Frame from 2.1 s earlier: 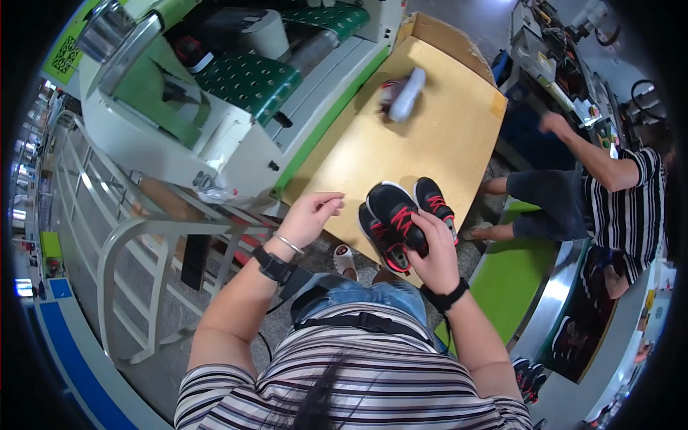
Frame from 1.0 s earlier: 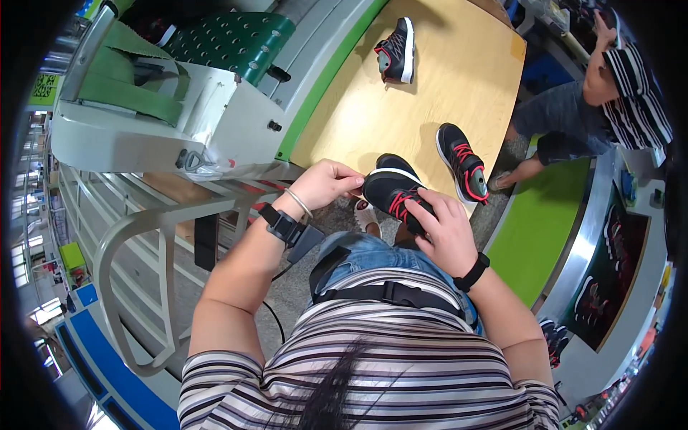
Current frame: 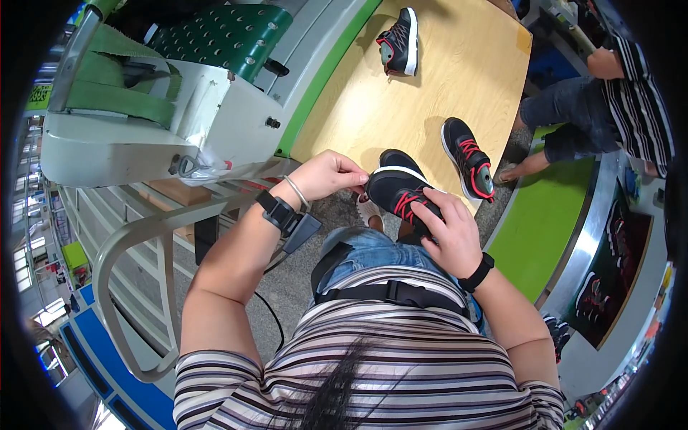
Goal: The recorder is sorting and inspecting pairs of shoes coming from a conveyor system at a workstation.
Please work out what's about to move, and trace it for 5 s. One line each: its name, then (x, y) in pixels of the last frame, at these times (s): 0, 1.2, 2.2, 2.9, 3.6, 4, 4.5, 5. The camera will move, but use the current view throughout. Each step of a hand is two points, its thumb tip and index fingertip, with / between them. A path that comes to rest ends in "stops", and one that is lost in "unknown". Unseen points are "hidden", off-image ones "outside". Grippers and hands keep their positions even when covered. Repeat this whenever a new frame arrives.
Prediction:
black sneaker with red laces: (405, 198) (407, 198) (414, 198) (418, 202) (462, 265) (487, 270) (484, 258) (484, 260)
left hand: (364, 178)/(368, 181) (368, 180)/(369, 182) (375, 178)/(374, 180) (381, 182)/(381, 181) (452, 257)/(453, 246) (479, 258)/(481, 251) (471, 245)/(475, 242) (472, 246)/(478, 241)
right hand: (429, 237)/(418, 206) (427, 237)/(416, 209) (434, 237)/(427, 209) (435, 240)/(432, 213) (477, 298)/(477, 255) (496, 297)/(499, 264) (497, 283)/(495, 250) (497, 285)/(496, 252)

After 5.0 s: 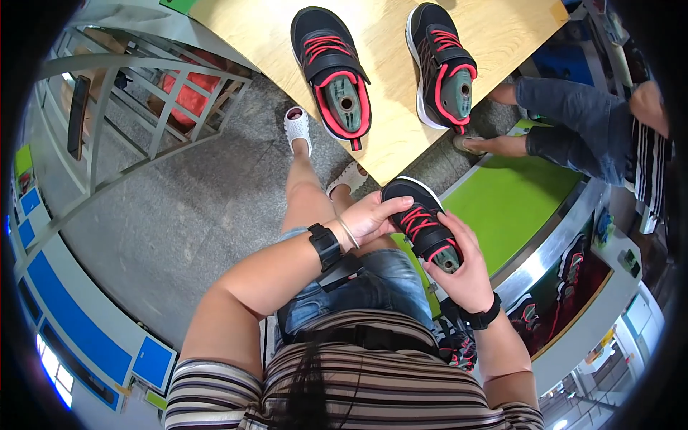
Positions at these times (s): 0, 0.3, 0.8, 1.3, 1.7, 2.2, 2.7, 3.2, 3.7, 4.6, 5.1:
black sneaker with red laces: (421, 224) (424, 225) (424, 226) (423, 229) (423, 228) (423, 225) (426, 222) (455, 281) (478, 322) (463, 288) (537, 118)
left hand: (408, 198)/(419, 195) (412, 201)/(424, 202) (414, 205)/(424, 209) (416, 209)/(426, 209) (418, 204)/(427, 207) (418, 202)/(435, 206) (412, 196)/(426, 207) (395, 213)/(403, 220) (427, 261)/(417, 258) (400, 203)/(400, 220) (359, 52)/(365, 50)
right hand: (430, 266)/(442, 218) (431, 269)/(443, 223) (433, 275)/(440, 226) (433, 276)/(442, 229) (431, 274)/(441, 228) (435, 273)/(443, 220) (438, 264)/(442, 215) (443, 304)/(470, 274) (459, 324)/(490, 300) (455, 310)/(478, 278) (519, 142)/(543, 120)

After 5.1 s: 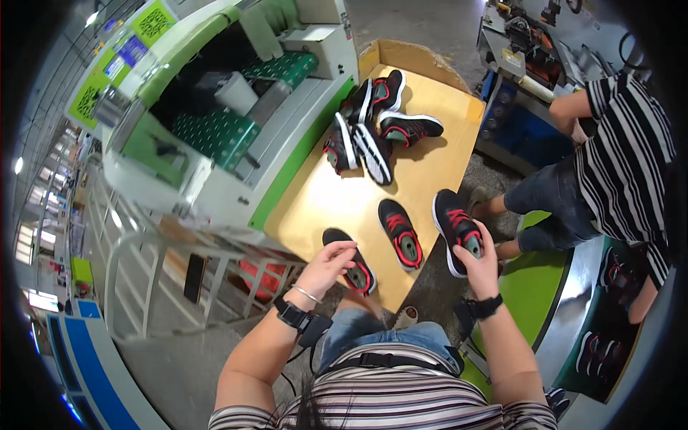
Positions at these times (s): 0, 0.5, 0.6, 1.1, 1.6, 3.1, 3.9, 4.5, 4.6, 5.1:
black sneaker with red laces: (458, 230) (431, 216) (431, 215) (422, 200) stops
black sneaker with red laces: (341, 143) (341, 143) (341, 143) (341, 143) (353, 143) (234, 73) stops
black sneaker with red laces: (358, 102) (358, 102) (358, 102) (358, 102) (358, 102) (358, 102) (358, 102) (335, 150) (328, 161) (329, 164)
black sneaker with red laces: (372, 154) (373, 150) (372, 148) (327, 203) (396, 131) (249, 62) stops
black sneaker with red laces: (410, 128) (410, 128) (410, 128) (410, 128) (410, 128) (410, 128) (410, 128) (410, 128) (410, 128) (355, 161)
left hand: (350, 251)/(356, 246) (402, 180)/(367, 166) (391, 177)/(364, 163) (308, 169)/(311, 184) (361, 157)/(335, 162) (350, 131)/(339, 101) (355, 148)/(346, 151) (320, 161)/(314, 160) (315, 190)/(308, 184) (326, 174)/(322, 165)
right hand: (457, 250)/(472, 223) (426, 240)/(443, 214) (427, 239)/(444, 214) (388, 243)/(411, 180) (408, 152)/(428, 140) (422, 235)/(425, 207) (426, 236)/(430, 213) (424, 232)/(427, 208) (403, 226)/(412, 195) (358, 177)/(374, 168)

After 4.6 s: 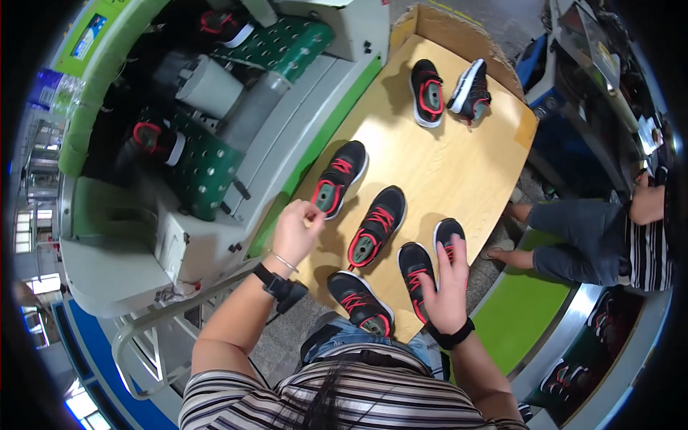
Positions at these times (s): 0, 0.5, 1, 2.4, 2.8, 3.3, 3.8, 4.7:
black sneaker with red laces: (448, 242) (448, 242) (448, 242) (451, 255) (430, 180) (262, 42) (194, 30) (194, 30)
black sneaker with red laces: (339, 178) (341, 197) (179, 164) (148, 132) stops
black sneaker with red laces: (427, 94) (427, 94) (427, 94) (427, 94) (427, 94) (427, 94) (427, 94) (402, 164)
black sneaker with red laces: (376, 226) (388, 199) (275, 39) (231, 24) (231, 24) (231, 24) (231, 24) hidden
black sneaker with red laces: hidden hidden (525, 147) (358, 213) (245, 203) (180, 164) (140, 128) (140, 128)
left hand: (322, 219)/(312, 209) (338, 216)/(331, 188) (198, 163)/(156, 172) (371, 240)/(338, 212) (287, 239)/(267, 194) (219, 171)/(176, 173) (246, 237)/(195, 215) (395, 190)/(385, 159)
right hand: (423, 278)/(440, 246) (378, 216)/(398, 193) (286, 39)/(292, 14) (437, 285)/(469, 260) (443, 206)/(475, 171) (281, 48)/(298, 11) (417, 253)/(427, 234) (410, 304)/(437, 274)

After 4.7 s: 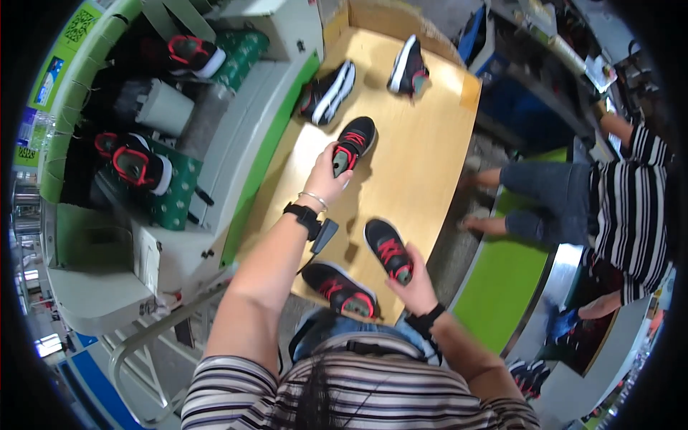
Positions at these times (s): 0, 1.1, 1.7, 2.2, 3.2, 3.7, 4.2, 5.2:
black sneaker with red laces: (389, 252) (232, 88) (181, 58) (181, 58) (181, 58) (181, 58) (181, 58) hidden
black sneaker with red laces: (351, 146) (160, 202) (158, 190) (94, 185) stops
black sneaker with red laces: (409, 68) (409, 68) (403, 51) (431, 218) (409, 232) (404, 230) (245, 61) (186, 64)
black sneaker with red laces: (328, 94) (328, 94) (328, 94) (321, 95) (264, 224) (194, 197) (175, 189) (137, 174)
black sneaker with red laces: hidden hidden hidden (295, 137) (295, 137) (295, 137) (295, 137) (335, 161)
left hand: (350, 172)/(336, 145) (195, 202)/(157, 205) (162, 194)/(130, 202) (327, 121)/(296, 97) (253, 248)/(250, 215) (208, 195)/(174, 204) (169, 186)/(153, 185) (329, 187)/(326, 173)
right hand: (389, 282)/(409, 247) (270, 108)/(287, 54) (379, 54)/(418, 41) (426, 251)/(457, 223) (411, 262)/(429, 233) (410, 260)/(426, 231) (281, 79)/(302, 33) (342, 170)/(345, 155)

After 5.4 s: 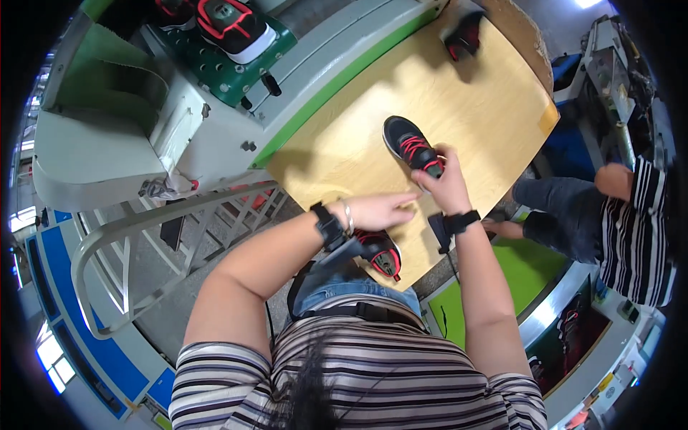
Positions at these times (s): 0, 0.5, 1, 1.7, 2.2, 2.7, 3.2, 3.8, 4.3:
black sneaker with red laces: (380, 253) (384, 244) (412, 216) stops
black sneaker with red laces: (414, 148) (405, 219) (445, 194) (446, 199) (447, 190) (440, 191) (432, 191) (439, 205) (443, 209)
black sneaker with red laces: (464, 37) (464, 37) (464, 37) (369, 150) (364, 214) (379, 226) (369, 222) (374, 227) (374, 227)
left hand: (410, 217)/(414, 198) (369, 255)/(392, 234) (452, 137)/(471, 117) (346, 122)/(347, 124) (355, 177)/(357, 179) (357, 222)/(385, 211) (352, 231)/(382, 200) (362, 149)/(361, 126) (365, 176)/(340, 112)
right hand: (417, 173)/(436, 147) (412, 251)/(425, 224) (439, 223)/(465, 203) (433, 221)/(457, 204) (429, 209)/(459, 191) (419, 205)/(447, 187) (414, 210)/(440, 187) (424, 226)/(454, 207) (471, 161)/(479, 150)

